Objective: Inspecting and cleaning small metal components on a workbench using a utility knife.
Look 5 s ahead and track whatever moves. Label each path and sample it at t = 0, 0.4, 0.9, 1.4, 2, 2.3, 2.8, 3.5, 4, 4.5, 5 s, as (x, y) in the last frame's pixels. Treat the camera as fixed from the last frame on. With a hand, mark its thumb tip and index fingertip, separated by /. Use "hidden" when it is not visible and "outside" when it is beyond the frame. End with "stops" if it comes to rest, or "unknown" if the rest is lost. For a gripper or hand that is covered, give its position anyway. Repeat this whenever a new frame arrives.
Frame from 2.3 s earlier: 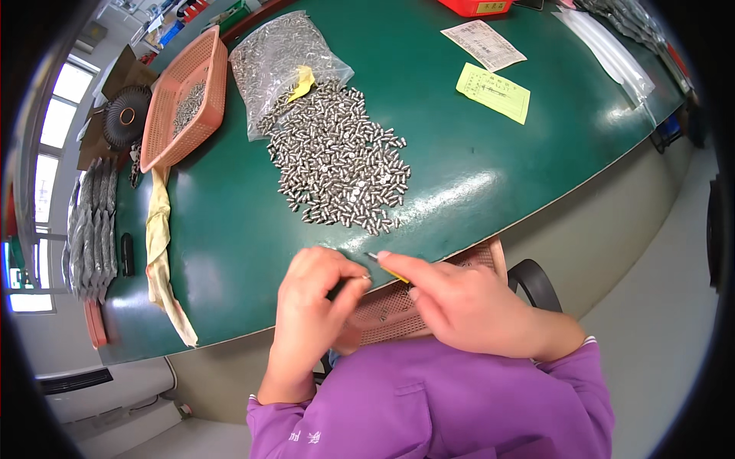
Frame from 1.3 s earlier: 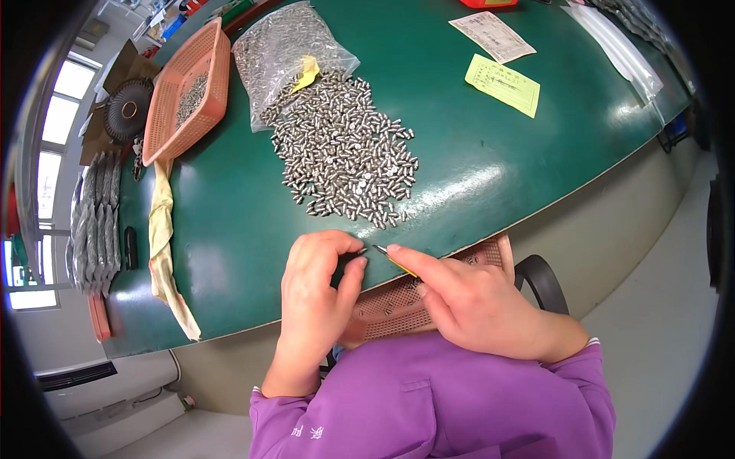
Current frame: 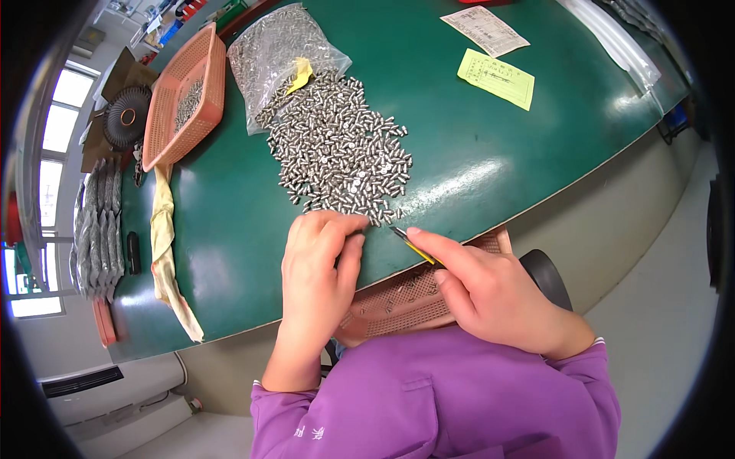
yellow utility knife: (424, 254) (416, 264) (404, 266) (400, 266) (418, 263) (410, 260) (401, 262) (399, 264) (430, 255) (640, 271) hidden
small silver metal pin: hidden hidden hidden hidden (362, 223) (371, 243) (370, 245) (369, 246) hidden hidden hidden
left hand: (359, 240)/(360, 228) (367, 248)/(357, 246) (360, 255)/(356, 253) (365, 255)/(357, 260) (361, 235)/(352, 227) (361, 248)/(361, 244) (361, 251)/(341, 208) (357, 252)/(345, 215) (348, 262)/(338, 219) (329, 226)/(299, 177) (345, 225)/(307, 177)
right hand: (439, 279)/(414, 232) (439, 285)/(409, 244) (427, 297)/(400, 249) (426, 302)/(396, 249) (442, 285)/(410, 243) (435, 286)/(405, 242) (424, 292)/(396, 245) (426, 294)/(394, 248) (442, 276)/(414, 231) (626, 357)/(574, 357) unknown

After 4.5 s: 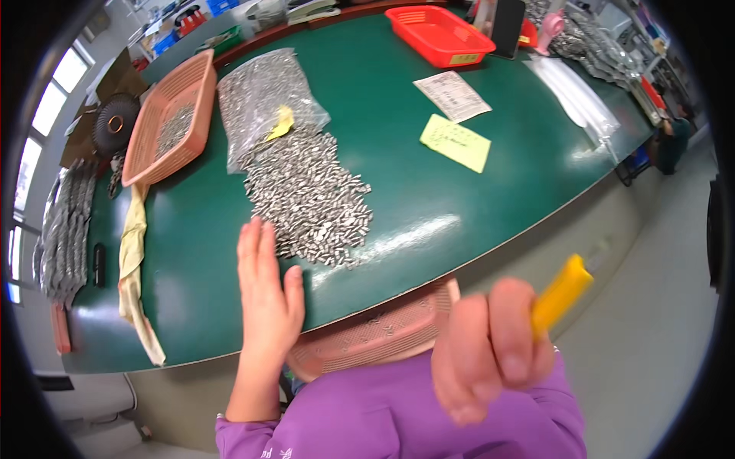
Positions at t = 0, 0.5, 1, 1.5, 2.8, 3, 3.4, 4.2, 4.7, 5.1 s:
yellow utility knife: (556, 301) (619, 394) (608, 397) (511, 287) (443, 302) (393, 306) (353, 315) (344, 312) stops
small silver metal pin: hidden hidden hidden hidden (253, 247) (283, 278) (315, 298) (318, 299) hidden hidden
small silver metal pin: hidden hidden hidden hidden hidden hidden hidden hidden (294, 274) (313, 297)
left hand: (292, 269)/(269, 221) (306, 268)/(276, 221) (303, 273)/(278, 226) (317, 282)/(293, 230) (250, 254)/(245, 250) (277, 284)/(271, 282) (312, 306)/(306, 298) (312, 307)/(306, 302) (289, 282)/(285, 275) (304, 303)/(308, 296)
right hand: (551, 366)/(502, 369) (594, 450)/outside (592, 457)/outside (527, 316)/(475, 302) (442, 312)/(408, 285) (401, 325)/(382, 283) (373, 335)/(346, 299) (367, 340)/(337, 297) (370, 331)/(347, 290) (377, 333)/(346, 296)

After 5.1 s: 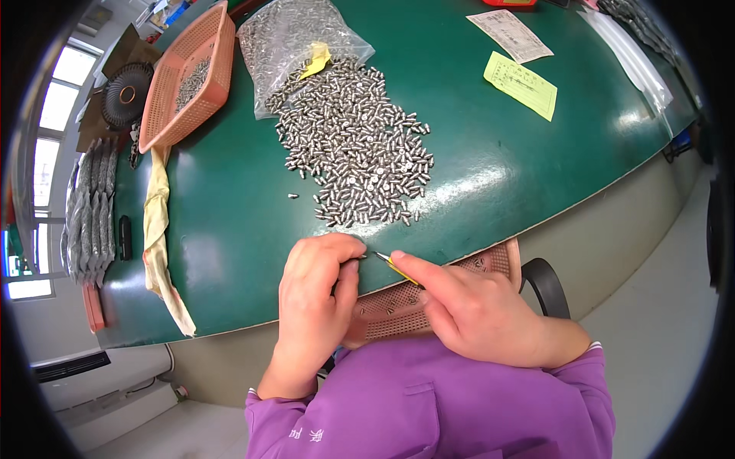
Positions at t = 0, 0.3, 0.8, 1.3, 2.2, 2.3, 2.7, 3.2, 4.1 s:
small silver metal pin: hidden hidden hidden hidden (351, 226) (362, 241) (366, 248) hidden hidden
left hand: (351, 262)/(356, 255) (349, 263)/(349, 253) (355, 261)/(349, 260) (356, 260)/(348, 261) (345, 235)/(340, 234) (352, 247)/(346, 247) (359, 256)/(350, 258) unknown
right hand: (433, 299)/(402, 256) (429, 300)/(398, 257) (422, 301)/(393, 254) (418, 305)/(392, 253) (427, 297)/(405, 246) stops

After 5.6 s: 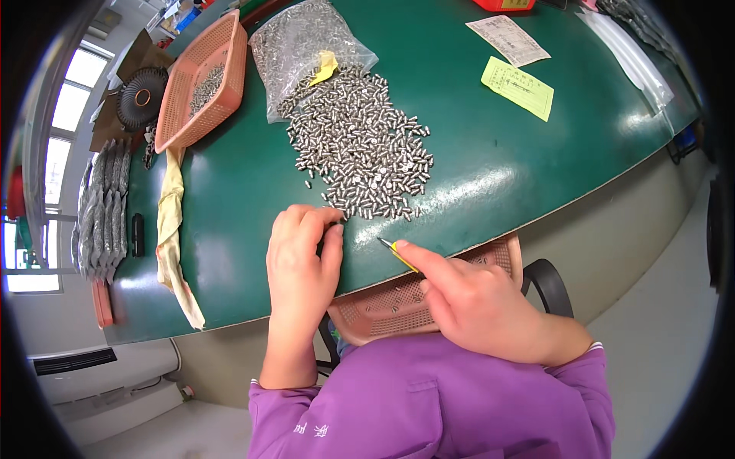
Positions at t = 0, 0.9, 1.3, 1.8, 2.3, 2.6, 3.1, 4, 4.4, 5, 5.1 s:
small silver metal pin: (343, 220) (378, 236) (380, 240) (383, 259) hidden hidden hidden hidden hidden hidden hidden
small silver metal pin: hidden hidden hidden hidden (355, 220) (375, 246) (374, 247) hidden hidden hidden hidden
left hand: (339, 230)/(336, 224) (367, 242)/(362, 238) (373, 246)/(364, 249) (376, 262)/(370, 257) (347, 227)/(345, 223) (369, 252)/(360, 251) (363, 252)/(356, 254) (364, 252)/(356, 250) (366, 252)/(354, 254) (346, 223)/(348, 209) (347, 223)/(348, 210)

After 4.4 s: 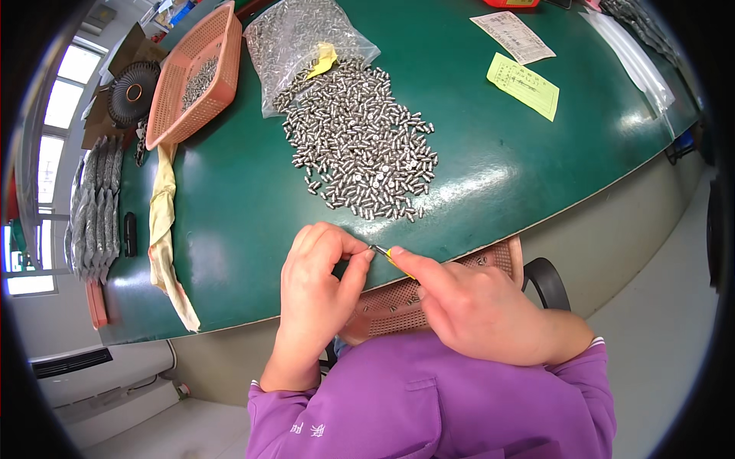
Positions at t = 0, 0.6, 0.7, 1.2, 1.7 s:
small silver metal pin: hidden (353, 213) (356, 217) (356, 222) (372, 235)
left hand: (365, 253)/(353, 256) (345, 223)/(347, 209) (346, 223)/(347, 210) (343, 229)/(342, 221) (362, 242)/(355, 239)

